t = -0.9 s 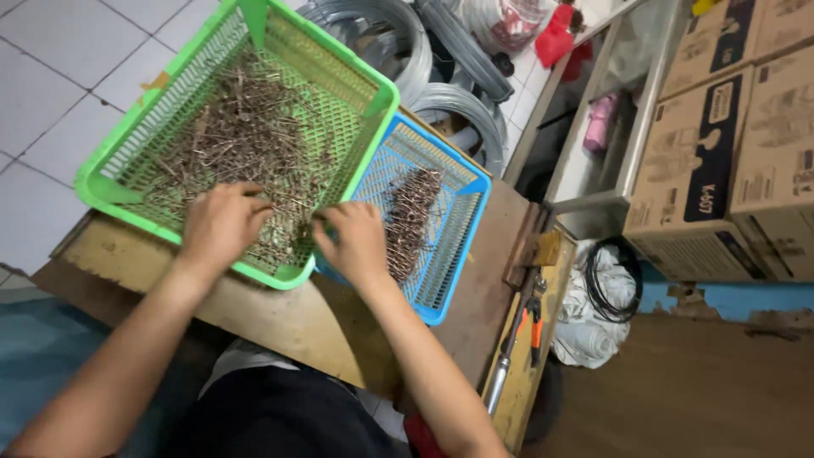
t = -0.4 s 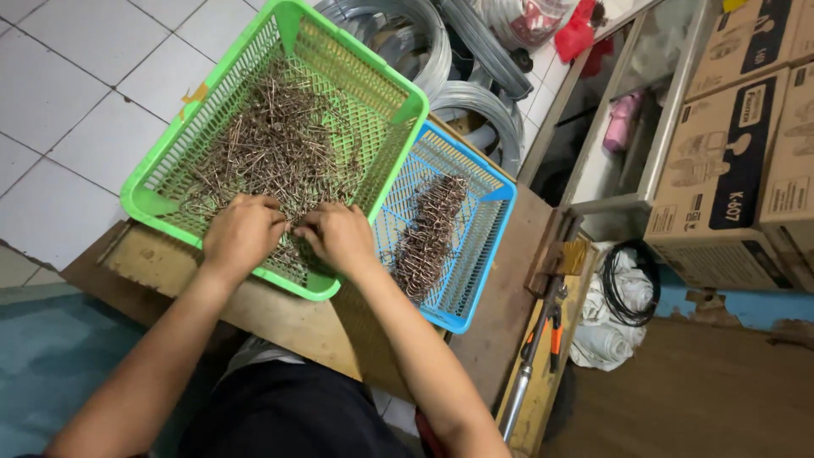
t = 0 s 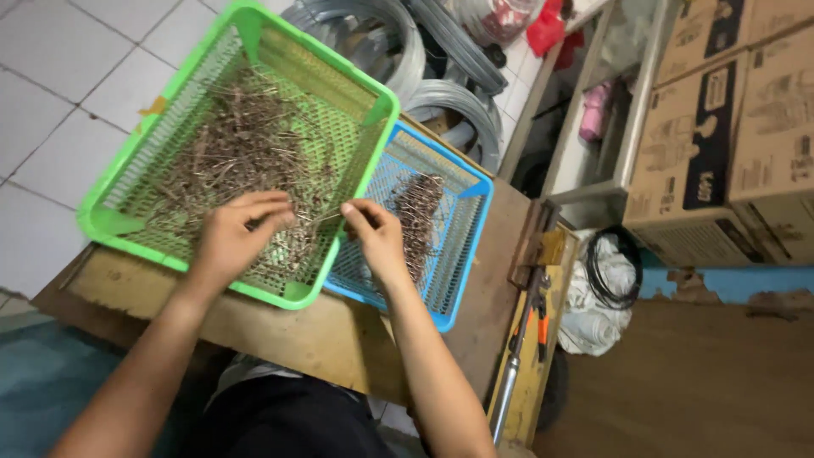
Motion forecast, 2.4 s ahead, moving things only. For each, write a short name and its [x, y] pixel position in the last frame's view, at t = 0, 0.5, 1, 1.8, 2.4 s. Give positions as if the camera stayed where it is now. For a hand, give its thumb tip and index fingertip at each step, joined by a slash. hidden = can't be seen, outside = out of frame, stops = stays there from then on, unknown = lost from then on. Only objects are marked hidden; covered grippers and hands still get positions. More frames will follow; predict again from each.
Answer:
bent copper wire piece: [324, 216] [453, 255] [525, 260] stops
metal bending lever: [520, 332] [520, 332] [518, 343] [540, 356] [544, 356]
left hand: [291, 215]/[292, 205] [435, 255]/[444, 253] [509, 258]/[511, 256] [509, 255]/[504, 250] [505, 249]/[509, 227]
right hand: [343, 208]/[343, 206] [468, 259]/[463, 258] [517, 344]/[523, 348] [541, 357]/[545, 364] [544, 356]/[548, 371]

